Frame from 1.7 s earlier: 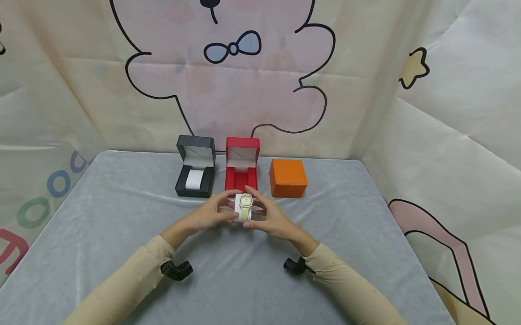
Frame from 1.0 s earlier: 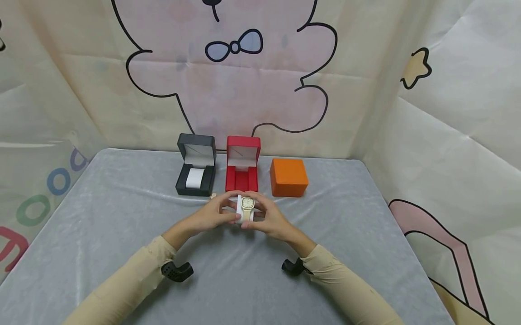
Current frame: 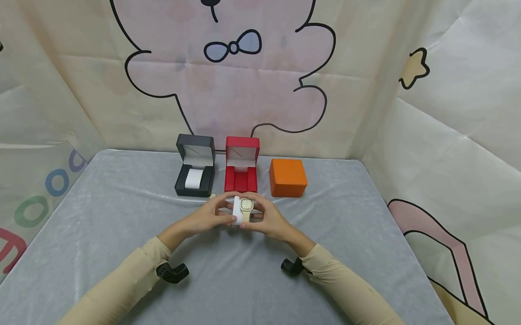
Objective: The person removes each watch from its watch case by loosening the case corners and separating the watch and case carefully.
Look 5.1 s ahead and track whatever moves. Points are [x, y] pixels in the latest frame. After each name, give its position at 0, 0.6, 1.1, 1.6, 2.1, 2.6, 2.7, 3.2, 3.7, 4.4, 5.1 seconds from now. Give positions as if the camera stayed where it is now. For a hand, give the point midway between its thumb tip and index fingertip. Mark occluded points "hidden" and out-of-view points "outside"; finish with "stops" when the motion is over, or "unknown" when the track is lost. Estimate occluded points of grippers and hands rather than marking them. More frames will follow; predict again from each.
cream square-faced watch: [246, 209] [246, 208] [246, 207] [247, 207] [250, 206] [254, 204] [255, 204] [258, 201] [263, 198] [263, 198] [260, 208]
white watch cushion: [240, 210] [239, 210] [239, 210] [239, 209] [239, 210] [238, 209] [237, 208] [236, 205] [236, 202] [237, 201] [235, 198]
left hand: [243, 208] [242, 208] [242, 207] [241, 206] [241, 207] [239, 206] [239, 205] [236, 202] [236, 198] stops
right hand: [243, 211] [243, 210] [243, 209] [244, 209] [247, 209] [251, 206] [252, 206] [256, 199] [267, 187] [268, 187] [266, 197]

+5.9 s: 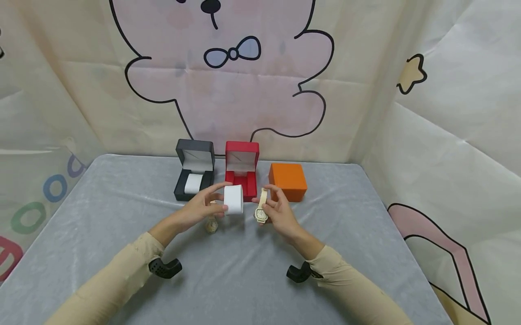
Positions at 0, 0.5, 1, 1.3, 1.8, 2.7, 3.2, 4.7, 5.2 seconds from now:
white watch cushion: [234, 200] [235, 188] [237, 182] stops
left hand: [233, 195] [234, 185] [236, 178] [236, 176] [237, 174] [240, 174] stops
right hand: [264, 197] [258, 208] [263, 209] [263, 210] [266, 211] [265, 213] stops

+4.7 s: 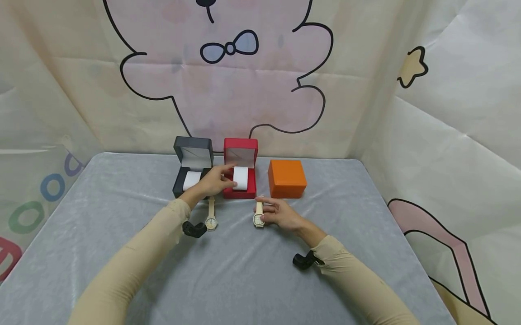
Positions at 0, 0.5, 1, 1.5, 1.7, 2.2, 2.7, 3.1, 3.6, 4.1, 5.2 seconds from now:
left hand: [239, 174] [240, 174] [239, 174] [239, 174] [240, 174] [239, 174] [242, 176] [241, 179] [241, 178] [242, 177] [260, 172]
right hand: [261, 210] [261, 210] [258, 214] [259, 213] [260, 212] [260, 213] [260, 212] [261, 213] [260, 212] [262, 211] [289, 197]

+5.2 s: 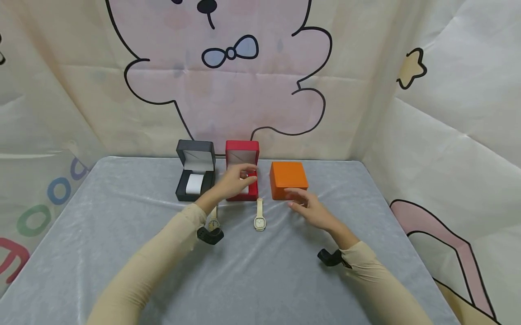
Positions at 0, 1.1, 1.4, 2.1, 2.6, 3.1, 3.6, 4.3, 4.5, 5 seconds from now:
left hand: [261, 174] [284, 172] [287, 173] [287, 178] [286, 177] [287, 174] [287, 174] [288, 172] stops
right hand: [290, 198] [309, 184] [305, 184] [300, 185] [299, 186] [301, 186] stops

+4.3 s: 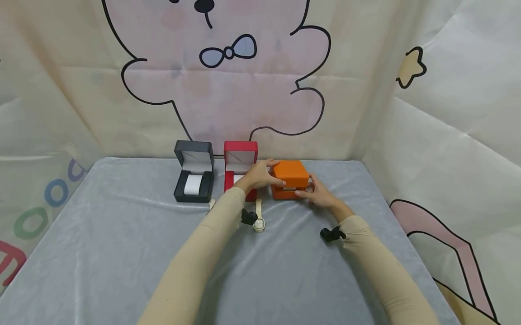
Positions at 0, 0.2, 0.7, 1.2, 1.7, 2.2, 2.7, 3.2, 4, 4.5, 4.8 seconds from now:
left hand: [287, 172] [287, 171] [287, 168] [287, 169] [286, 164] [284, 154] [278, 148] [277, 152] [279, 162] [284, 171] [290, 177]

